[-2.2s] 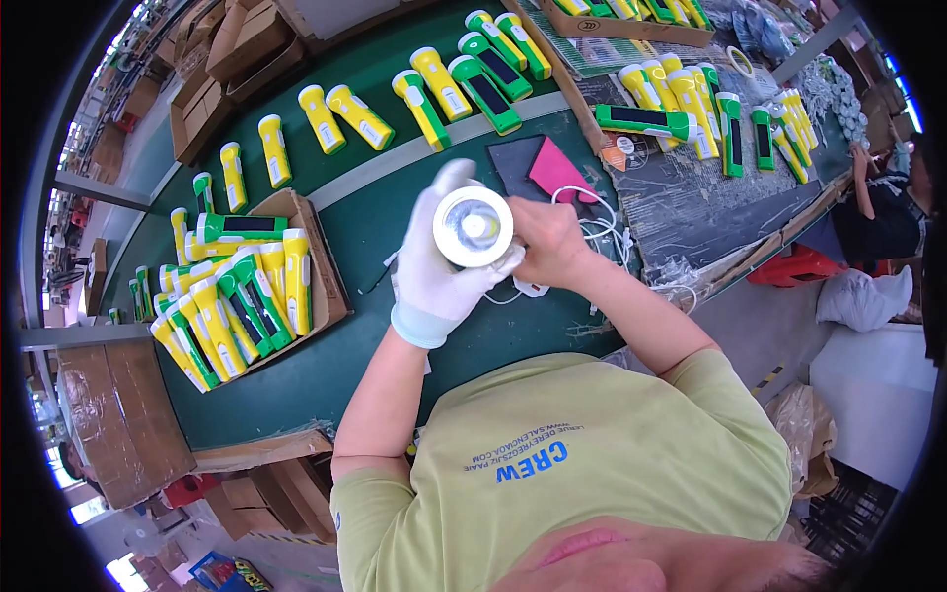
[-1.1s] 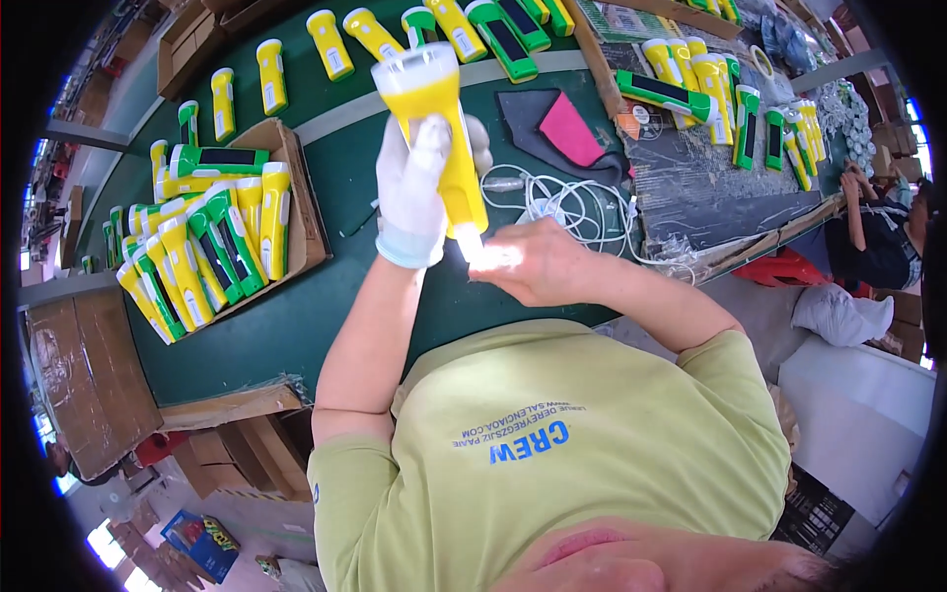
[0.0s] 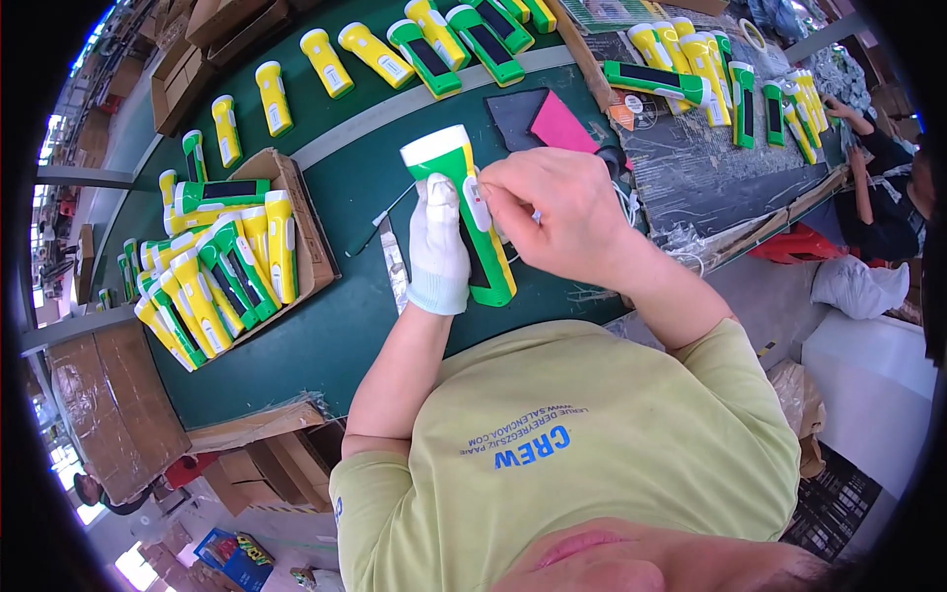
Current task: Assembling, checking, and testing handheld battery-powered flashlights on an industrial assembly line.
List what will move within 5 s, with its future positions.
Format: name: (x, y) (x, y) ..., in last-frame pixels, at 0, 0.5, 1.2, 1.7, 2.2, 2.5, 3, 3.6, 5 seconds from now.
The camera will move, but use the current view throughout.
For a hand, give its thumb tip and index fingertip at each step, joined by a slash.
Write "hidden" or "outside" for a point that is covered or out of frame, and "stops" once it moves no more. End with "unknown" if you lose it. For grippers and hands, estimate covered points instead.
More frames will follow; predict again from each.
yellow and green flashlight: (465, 216) (395, 210) (625, 83) (685, 27) (728, 60) stops
yellow and green flashlight: (376, 55) (376, 55) (376, 55) (385, 50) (398, 47) (467, 111) (476, 146) (422, 188) (457, 211)
yellow and green flashlight: (657, 83) (657, 83) (657, 83) (657, 83) (637, 37) (676, 42) (677, 56) stops
white USB charging cable: (621, 200) (621, 180) (592, 203) (633, 161) (629, 165) (635, 157) (602, 200) (592, 200) (535, 177)
left hand: (433, 174)/(461, 168) (355, 178)/(403, 169) (511, 202)/(444, 123) (421, 76)/(383, 69) (390, 59)/(401, 77) (427, 152)/(408, 108) (371, 187)/(347, 157) (400, 156)/(430, 153) (397, 163)/(483, 159)
right hand: (495, 185)/(500, 185) (638, 157)/(642, 132) (593, 141)/(589, 110) (681, 89)/(703, 65) (634, 66)/(653, 68) (671, 57)/(696, 61) (549, 145)/(543, 105) (571, 155)/(558, 146) (504, 181)/(489, 173)

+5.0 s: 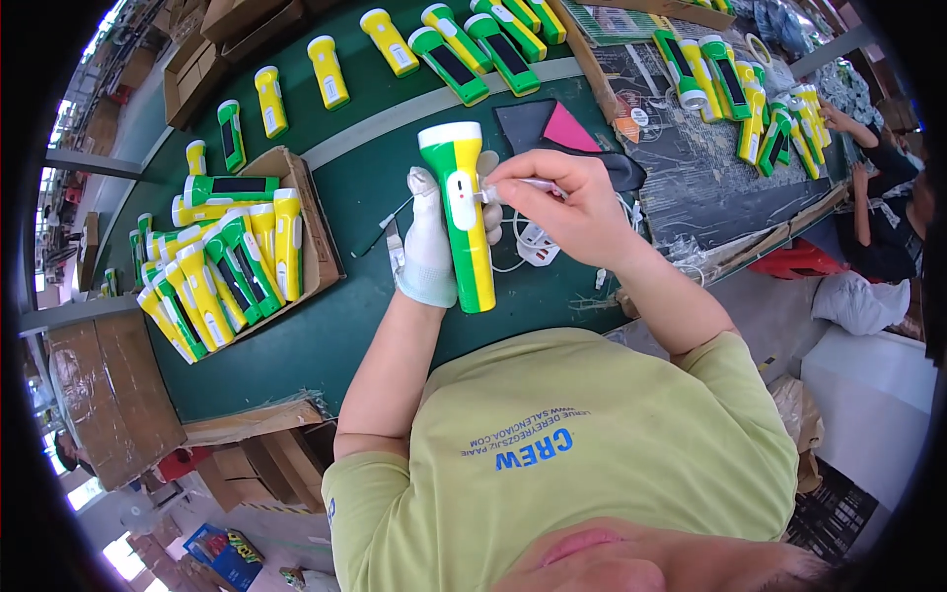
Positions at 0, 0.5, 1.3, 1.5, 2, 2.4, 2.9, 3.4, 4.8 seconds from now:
yellow and green flashlight: (463, 216) (472, 224) (464, 184) (462, 196) (520, 245) (650, 47) (652, 82) stops
yellow and green flashlight: (289, 244) (289, 244) (289, 244) (289, 244) (289, 244) (289, 244) (248, 209) (469, 190) (464, 191)
white USB charging cable: (540, 185) (547, 232) (594, 202) (597, 201) (621, 210) (597, 174) (619, 200) (608, 202) (583, 209)
left hand: (406, 168)/(490, 167) (456, 193)/(466, 171) (419, 151)/(452, 147) (442, 172)/(451, 152) (552, 255)/(543, 201) (401, 183)/(363, 144) (298, 185)/(261, 185) (449, 147)/(472, 138) (441, 156)/(475, 152)
right hand: (510, 188)/(495, 180) (506, 206)/(502, 204) (487, 265)/(504, 230) (496, 249)/(497, 239) (496, 221)/(486, 169) (672, 89)/(682, 83) (626, 125)/(637, 109) (500, 261)/(503, 231) (504, 268)/(486, 266)

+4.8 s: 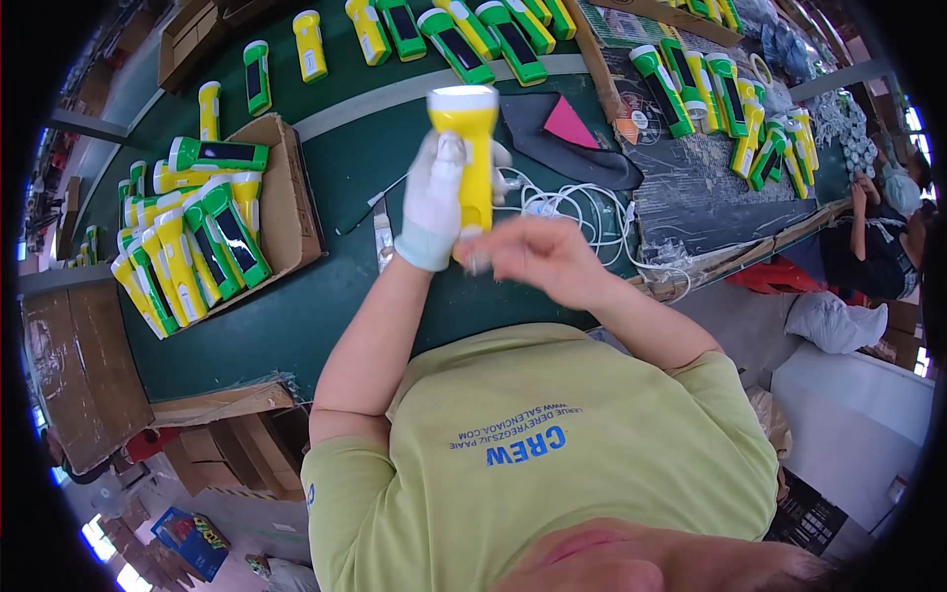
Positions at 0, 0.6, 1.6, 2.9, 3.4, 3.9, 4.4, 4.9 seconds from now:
yellow and green flashlight: (468, 170) (470, 209) (476, 196) (673, 69) (677, 82) stops
yellow and green flashlight: (456, 46) (456, 46) (456, 46) (473, 67) (481, 145) (472, 131) (442, 160) (438, 129)
white USB charging cable: (584, 200) (547, 172) (607, 200) (632, 177) (604, 176) (574, 142) (608, 191) (586, 190)
left hand: (446, 133)/(478, 134) (426, 154)/(492, 172) (422, 168)/(464, 151) (466, 104)/(454, 73) (448, 157)/(450, 133) (478, 140)/(473, 129) (425, 131)/(445, 136) (428, 96)/(449, 95)
right hand: (500, 253)/(481, 250) (521, 176)/(507, 168) (496, 259)/(494, 230) (671, 96)/(681, 98) (600, 93)/(563, 88) (535, 137)/(537, 94) (498, 196)/(487, 182) (487, 269)/(476, 270)

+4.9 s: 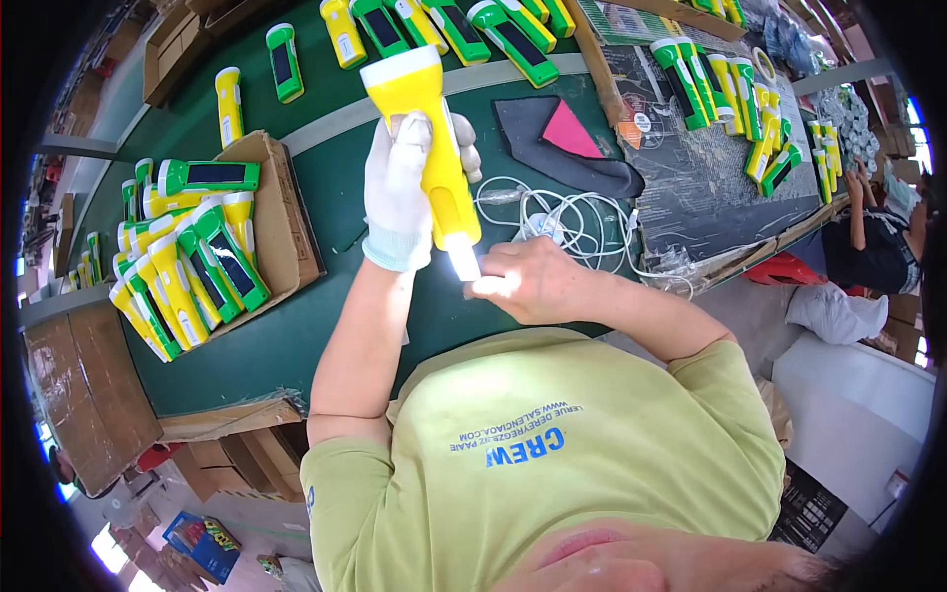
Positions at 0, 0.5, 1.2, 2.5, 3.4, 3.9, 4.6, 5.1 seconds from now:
yellow and green flashlight: (432, 151) (465, 197) (460, 210) (463, 171) (714, 70) (698, 78) stops
yellow and green flashlight: (229, 107) (229, 107) (229, 107) (229, 107) (229, 107) (256, 79) (456, 95) (847, 254)
white USB charging cable: (589, 207) (574, 238) (569, 224) (617, 208) (647, 180) (598, 182) (617, 175) (596, 184)
left hand: (419, 119)/(442, 113) (423, 148)/(486, 145) (435, 175)/(451, 168) (445, 121)/(468, 137) (413, 106)/(411, 97) (289, 94)/(249, 94) (407, 143)/(379, 91) (316, 157)/(299, 138)
right hand: (488, 290)/(477, 293) (525, 185)/(507, 184) (545, 193)/(541, 185) (490, 251)/(519, 189) (707, 103)/(726, 102) (634, 148)/(640, 150) (642, 122)/(652, 131) (693, 98)/(630, 85)

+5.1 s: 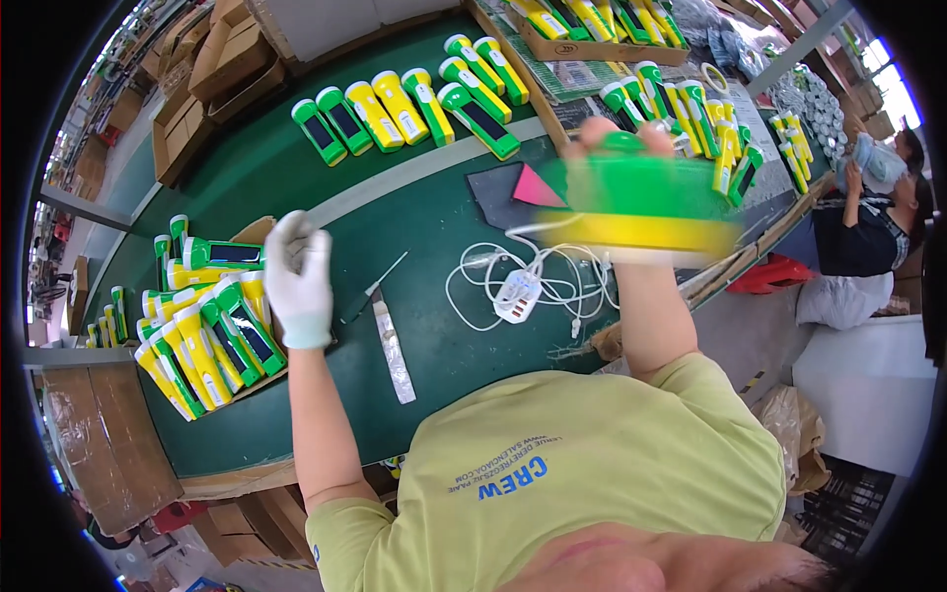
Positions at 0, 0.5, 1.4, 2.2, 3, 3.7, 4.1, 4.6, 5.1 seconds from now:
yellow and green flashlight: (639, 200) (428, 225) (432, 253) (438, 263) (399, 248) (442, 240) (457, 226) (684, 98) (694, 119)
yellow and green flashlight: (318, 132) (318, 132) (318, 132) (318, 132) (318, 132) (318, 132) (318, 132) (307, 157) (305, 130)
white USB charging cable: (545, 228) (548, 245) (545, 249) (515, 235) (523, 257) (562, 249) (583, 254) (620, 219) (598, 231)
left hand: (323, 231)/(309, 215) (426, 202)/(437, 198) (444, 241)/(441, 220) (395, 217)/(453, 208) (369, 211)/(402, 206) (408, 193)/(441, 195) (456, 219)/(452, 186) (339, 175)/(324, 155) (321, 161)/(324, 155)
right hand: (611, 136)/(559, 140) (518, 216)/(513, 175) (473, 300)/(469, 299) (479, 242)/(470, 243) (544, 239)/(538, 225) (466, 261)/(454, 276) (479, 290)/(488, 253) (671, 116)/(696, 125) (616, 207)/(625, 204)

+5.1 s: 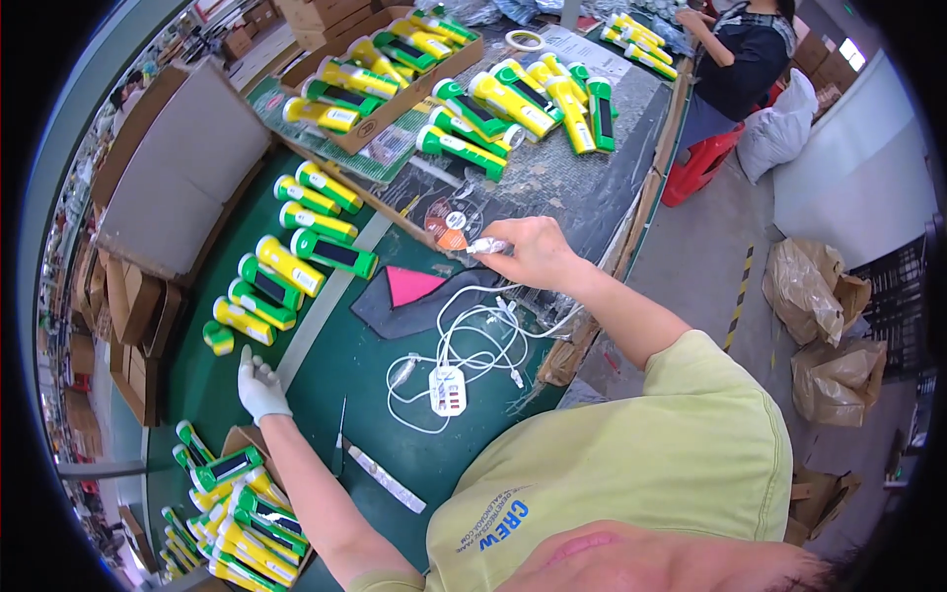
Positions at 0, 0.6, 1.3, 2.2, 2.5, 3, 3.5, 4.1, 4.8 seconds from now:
yellow and green flashlight: (219, 339) (255, 378) (346, 418) (346, 417) (341, 411) (324, 422) (370, 427) (345, 424) (363, 408)
white USB charging cable: (481, 289) (442, 327) (442, 365) (461, 388) (444, 348) (440, 361) (399, 373) (397, 399) (463, 340)
left hand: (246, 358)/(247, 348) (275, 372)/(269, 344) (361, 455)/(310, 437) (314, 398)/(338, 380) (334, 385)/(336, 373) (302, 401)/(314, 380) (316, 409)/(365, 365) (299, 414)/(325, 388) (305, 391)/(337, 362)
right hand: (482, 256)/(491, 245) (452, 311)/(451, 296) (384, 312)/(373, 329) (406, 374)/(390, 367) (394, 418)/(378, 420) (451, 469)/(440, 479) (381, 392)/(374, 392) (417, 415)/(388, 425) (391, 385)/(395, 420)

